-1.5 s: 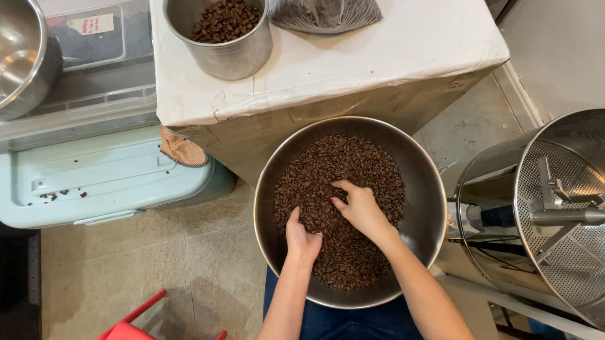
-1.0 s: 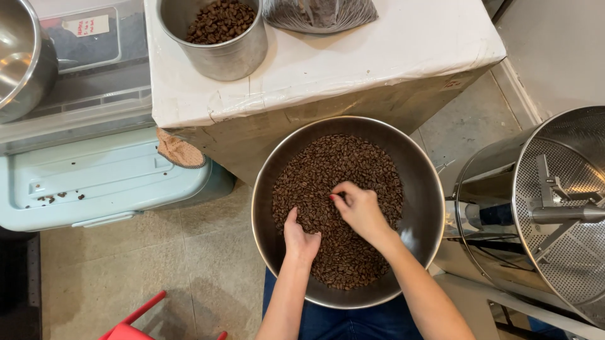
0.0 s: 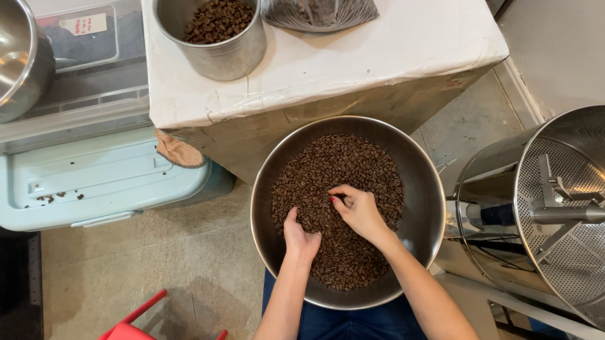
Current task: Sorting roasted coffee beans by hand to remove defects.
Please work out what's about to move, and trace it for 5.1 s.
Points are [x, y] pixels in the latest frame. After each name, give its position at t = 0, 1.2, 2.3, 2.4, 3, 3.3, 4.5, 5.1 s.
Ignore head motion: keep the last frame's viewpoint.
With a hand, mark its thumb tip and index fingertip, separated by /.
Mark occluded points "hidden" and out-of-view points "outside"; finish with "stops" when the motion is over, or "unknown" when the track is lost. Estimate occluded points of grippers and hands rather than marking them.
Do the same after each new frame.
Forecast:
right hand: [338, 200]/[330, 196] [335, 196]/[328, 194] [331, 220]/[323, 216] [331, 221]/[323, 217] [358, 213]/[347, 215] [336, 220]/[331, 219] [315, 224]/[309, 223] [327, 223]/[325, 225]

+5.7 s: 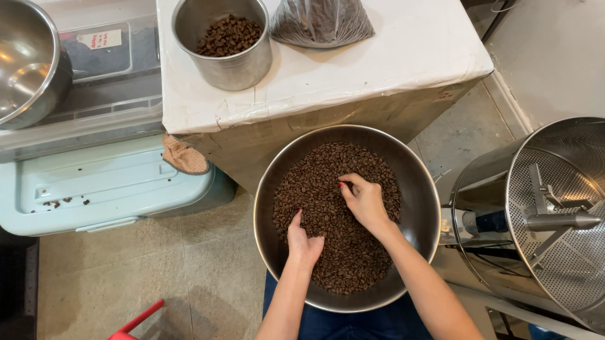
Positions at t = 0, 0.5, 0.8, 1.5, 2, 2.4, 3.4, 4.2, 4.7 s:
right hand: [347, 186]/[340, 182] [362, 191]/[353, 194] [339, 214]/[332, 210] [333, 215]/[326, 213] [344, 218]/[337, 214] [343, 216]/[334, 214] [353, 220]/[344, 228] [342, 221]/[336, 223] [379, 42]/[362, 75]

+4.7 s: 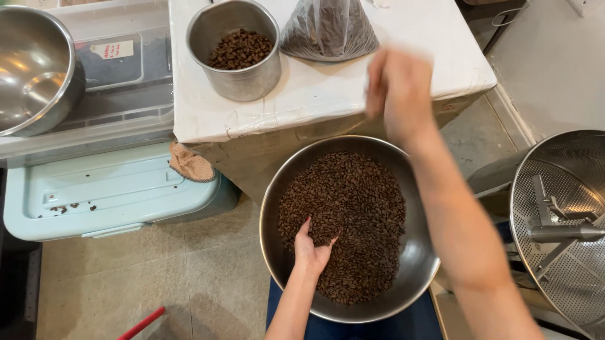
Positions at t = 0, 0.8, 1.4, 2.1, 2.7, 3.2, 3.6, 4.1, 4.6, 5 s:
left hand: [311, 218]/[319, 213] [318, 216]/[316, 215] [304, 206]/[292, 200] [306, 209]/[294, 201] [293, 209]/[289, 202] [294, 209]/[291, 202] [294, 209]/[290, 205] [299, 201]/[295, 196] [300, 203]/[297, 196] [301, 202]/[300, 198]
right hand: [387, 58]/[370, 90] [410, 67]/[396, 71] [346, 224]/[353, 208] [365, 195]/[366, 189] [357, 182]/[350, 176] [346, 181]/[343, 178] [361, 187]/[356, 190] [350, 216]/[344, 213] [350, 216]/[345, 212] [366, 211]/[358, 217]

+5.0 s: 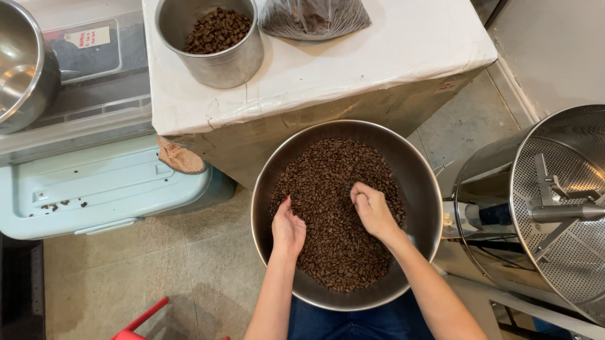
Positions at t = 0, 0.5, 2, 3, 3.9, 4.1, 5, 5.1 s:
right hand: [359, 197]/[351, 204] [350, 227]/[343, 222] [330, 215]/[328, 214] [343, 216]/[336, 218] [330, 195]/[325, 190] stops

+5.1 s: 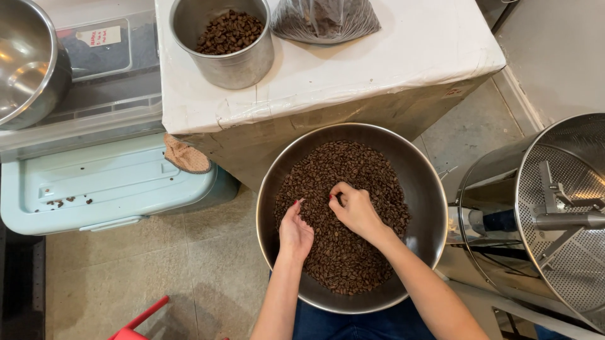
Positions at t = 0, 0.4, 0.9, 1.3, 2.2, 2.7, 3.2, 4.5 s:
left hand: [300, 194]/[305, 189] [299, 195]/[306, 189] [297, 201]/[306, 192] [299, 202]/[307, 193] [303, 202]/[312, 188] [303, 203]/[312, 190] [301, 202]/[312, 190] [302, 208]/[313, 200]
right hand: [334, 198]/[332, 197] [353, 197]/[345, 206] [327, 208]/[318, 205] [334, 205]/[328, 201] [342, 236]/[335, 233] [340, 232]/[336, 233] [337, 224]/[328, 227] [351, 226]/[342, 225]

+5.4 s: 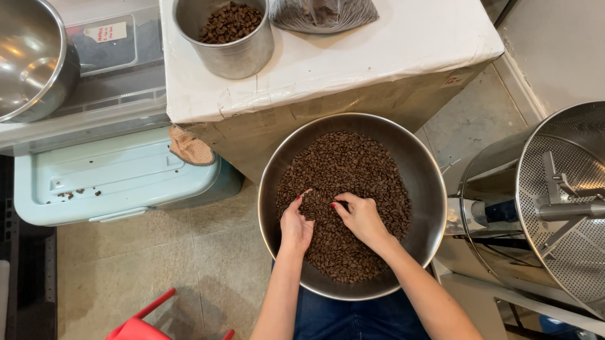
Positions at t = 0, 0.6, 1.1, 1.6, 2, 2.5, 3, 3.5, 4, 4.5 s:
left hand: [300, 199]/[310, 192] [304, 196]/[310, 193] [304, 191]/[301, 193] [305, 196]/[309, 193] [304, 195]/[307, 194] [303, 197]/[312, 188] [297, 195]/[303, 185] [294, 193]/[286, 180] stops
right hand: [339, 205]/[335, 201] [351, 208]/[343, 213] [329, 212]/[323, 208] [339, 210]/[330, 217] [325, 214]/[319, 212] [352, 209]/[346, 216] [342, 191]/[336, 187] [355, 187]/[352, 192] [331, 169]/[327, 165] [347, 169]/[342, 171]

